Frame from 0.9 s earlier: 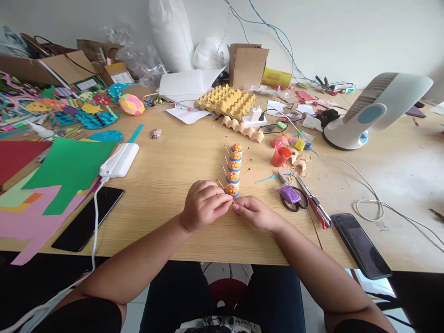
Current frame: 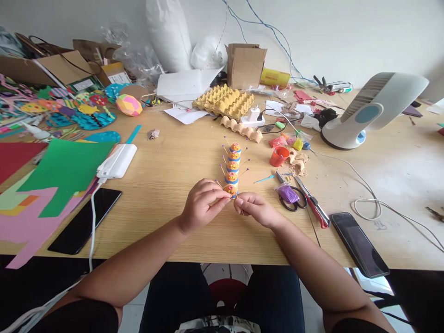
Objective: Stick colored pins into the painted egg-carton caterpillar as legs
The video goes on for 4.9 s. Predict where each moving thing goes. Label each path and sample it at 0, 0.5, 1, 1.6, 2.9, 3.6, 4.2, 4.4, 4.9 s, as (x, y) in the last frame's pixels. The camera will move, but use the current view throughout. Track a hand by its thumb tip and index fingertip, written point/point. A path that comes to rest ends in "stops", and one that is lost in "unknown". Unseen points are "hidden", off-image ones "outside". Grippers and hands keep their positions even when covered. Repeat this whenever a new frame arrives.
purple-tipped pin: (235, 198) (236, 198) (234, 202) (234, 204) (232, 209) (235, 209) (237, 213) stops
left hand: (228, 198)/(230, 197) (232, 203)/(230, 202) (230, 201)/(231, 200) (230, 200)/(230, 200) (235, 209)/(230, 205) (230, 203)/(233, 198) (231, 206)/(234, 203) (231, 206)/(234, 204) (230, 205)/(229, 208)
right hand: (236, 200)/(239, 213) (234, 204)/(238, 212) (235, 206)/(236, 218) (234, 207)/(236, 220) (230, 214)/(236, 224) (233, 210)/(233, 216) (233, 211)/(235, 219) stops

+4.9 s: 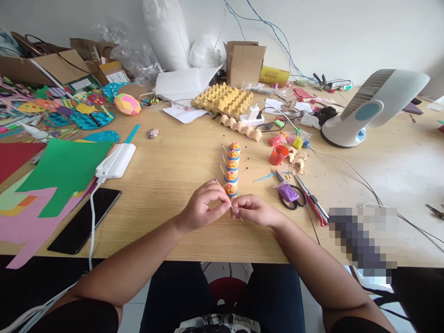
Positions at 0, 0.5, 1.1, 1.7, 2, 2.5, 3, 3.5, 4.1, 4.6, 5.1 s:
purple-tipped pin: (237, 213) (234, 211) (235, 206) (244, 183) (245, 183) (244, 185) (241, 188) stops
left hand: (230, 204)/(228, 207) (227, 201)/(228, 206) (222, 198)/(224, 200) (226, 200)/(228, 185) (227, 207)/(219, 207) (222, 200)/(222, 184) (228, 200)/(227, 183) stops
right hand: (231, 211)/(234, 219) (231, 210)/(234, 215) (234, 207)/(236, 207) (244, 181)/(246, 184) (244, 182)/(246, 184) (243, 182)/(245, 184) (241, 183)/(242, 186) (239, 185)/(240, 186) (239, 186)/(239, 187) stops

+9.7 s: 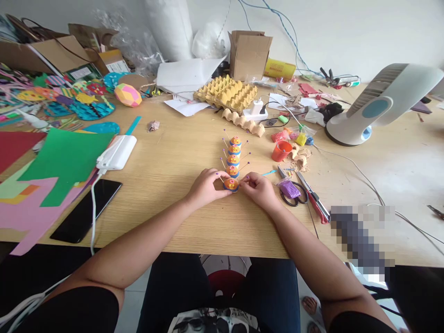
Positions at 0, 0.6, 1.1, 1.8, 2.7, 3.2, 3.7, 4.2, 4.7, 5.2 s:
purple-tipped pin: (242, 182) (242, 182) (243, 179) (242, 181) (241, 182) (241, 182) (241, 182) (242, 180) (240, 177) (234, 175)
right hand: (240, 184)/(242, 185) (240, 184)/(241, 183) (241, 186)/(241, 178) (239, 182)/(241, 178) (242, 184)/(244, 184) (239, 184)/(242, 182) (241, 185)/(241, 180) (250, 183)/(246, 176) stops

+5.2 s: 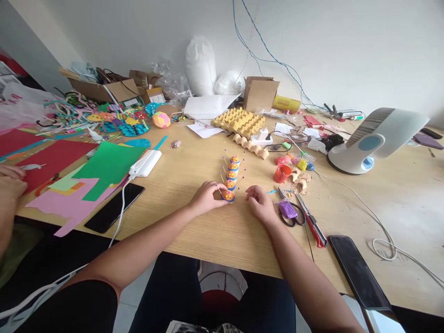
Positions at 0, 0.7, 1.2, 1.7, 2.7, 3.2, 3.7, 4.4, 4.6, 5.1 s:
painted egg-carton caterpillar: (232, 177) (211, 170) (206, 159) (205, 152) stops
purple-tipped pin: (237, 191) (217, 181) hidden hidden hidden hidden hidden hidden hidden hidden
bag of purple clay: (288, 210) (288, 210) (288, 210) (288, 210) (288, 210) (288, 210) (288, 210) (288, 210) (288, 210) (281, 204)
left hand: (227, 201)/(227, 191) (207, 192)/(206, 183) (201, 178)/(200, 170) (200, 168)/(199, 161) (223, 193)/(225, 186) (243, 205)/(244, 200) (240, 198)/(241, 198) (241, 200)/(245, 197) (240, 201)/(244, 199) (237, 196)/(239, 197)
right hand: (251, 200)/(247, 193) (251, 200)/(247, 194) (251, 200)/(247, 193) (251, 200)/(246, 193) (259, 183)/(247, 186) (261, 183)/(243, 183) (250, 189)/(238, 188) (239, 200)/(240, 205) (241, 200)/(237, 203) (274, 204)/(283, 193)

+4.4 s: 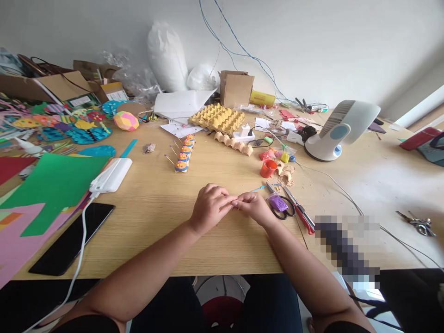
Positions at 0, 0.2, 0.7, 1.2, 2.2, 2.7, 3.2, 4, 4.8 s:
bag of purple clay: (278, 203) (278, 203) (271, 198) (244, 197) (237, 201) (239, 202) (239, 207) (236, 209) (233, 207)
left hand: (233, 202)/(237, 198) (232, 203)/(236, 200) (228, 198)/(231, 199) (230, 196)/(232, 195) (229, 202)/(231, 199) (231, 204)/(234, 199) (232, 198)/(230, 195) (232, 199)/(229, 203) (227, 195)/(221, 206)
right hand: (231, 202)/(232, 207) (233, 202)/(229, 206) (265, 200)/(271, 187) (236, 201)/(237, 187) (236, 209)/(235, 191) (239, 209)/(236, 195) (241, 196)/(236, 199) (237, 196)/(236, 200) (230, 206)/(230, 206)

